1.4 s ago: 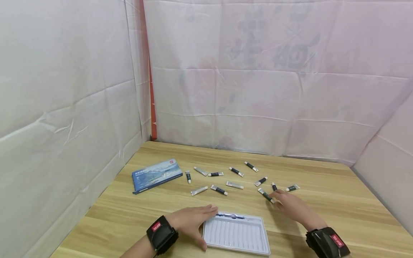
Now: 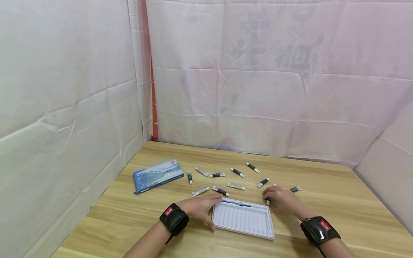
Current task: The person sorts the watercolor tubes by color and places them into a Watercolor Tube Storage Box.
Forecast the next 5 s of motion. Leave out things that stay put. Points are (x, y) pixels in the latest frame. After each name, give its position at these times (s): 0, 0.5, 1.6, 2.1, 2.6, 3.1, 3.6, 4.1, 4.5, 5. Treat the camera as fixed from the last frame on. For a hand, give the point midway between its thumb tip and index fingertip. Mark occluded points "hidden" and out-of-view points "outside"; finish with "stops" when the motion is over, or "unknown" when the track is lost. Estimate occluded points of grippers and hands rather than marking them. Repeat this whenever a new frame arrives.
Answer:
green watercolor tube: (268, 199) (268, 198) (267, 199) (265, 206) (262, 218) (262, 224) (260, 225) (263, 226) stops
right hand: (275, 202) (275, 202) (275, 204) (272, 210) (268, 222) (271, 228) (269, 228) (271, 232) stops

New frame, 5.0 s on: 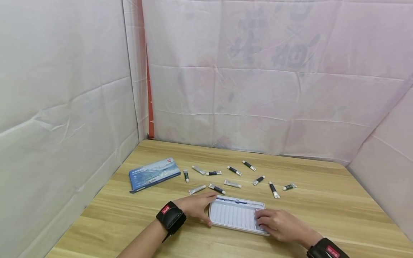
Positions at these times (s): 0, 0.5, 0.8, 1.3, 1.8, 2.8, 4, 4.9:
green watercolor tube: (289, 186) (289, 186) (289, 187) (288, 188) (287, 187) (273, 190) (261, 208) (253, 219)
right hand: (266, 230) (266, 226) (281, 192) (296, 190) (295, 190) (280, 192) (269, 211) (262, 222)

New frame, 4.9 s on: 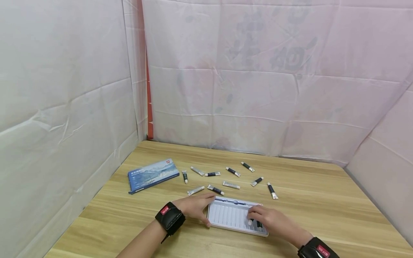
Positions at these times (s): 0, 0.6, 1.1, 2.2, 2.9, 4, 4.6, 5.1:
right hand: (260, 223) (261, 227) (262, 227) (259, 231) (257, 168) (259, 171) (259, 174) (255, 178)

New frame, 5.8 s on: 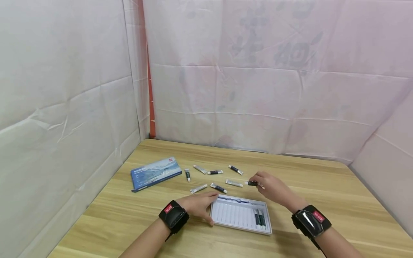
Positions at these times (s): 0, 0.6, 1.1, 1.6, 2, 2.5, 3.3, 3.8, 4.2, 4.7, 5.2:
green watercolor tube: (252, 183) (253, 200) (250, 213) (250, 219) (253, 219) stops
right hand: (261, 188) (261, 205) (257, 218) (256, 224) (260, 224) (259, 228) (260, 230) (260, 230) (260, 230) (260, 230) (234, 193)

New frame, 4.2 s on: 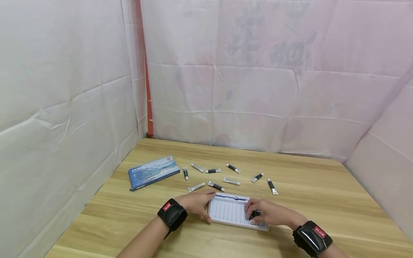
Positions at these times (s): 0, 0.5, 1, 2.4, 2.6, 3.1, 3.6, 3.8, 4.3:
teal watercolor tube: (186, 173) (186, 173) (186, 173) (189, 179) (190, 177) (197, 172) (207, 175) (213, 177) (231, 189)
right hand: (257, 226) (257, 226) (232, 190) (194, 182) (194, 181) (202, 174) (211, 178) (218, 181) (236, 193)

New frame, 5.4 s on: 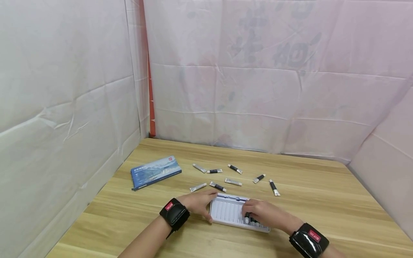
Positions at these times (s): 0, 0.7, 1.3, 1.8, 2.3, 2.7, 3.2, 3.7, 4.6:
dark blue watercolor tube: (274, 187) (274, 187) (274, 187) (274, 187) (273, 185) (271, 185) (270, 182) (261, 187) (245, 207)
right hand: (253, 220) (255, 223) (255, 224) (257, 213) (282, 190) (280, 190) (277, 187) (268, 192) (249, 212)

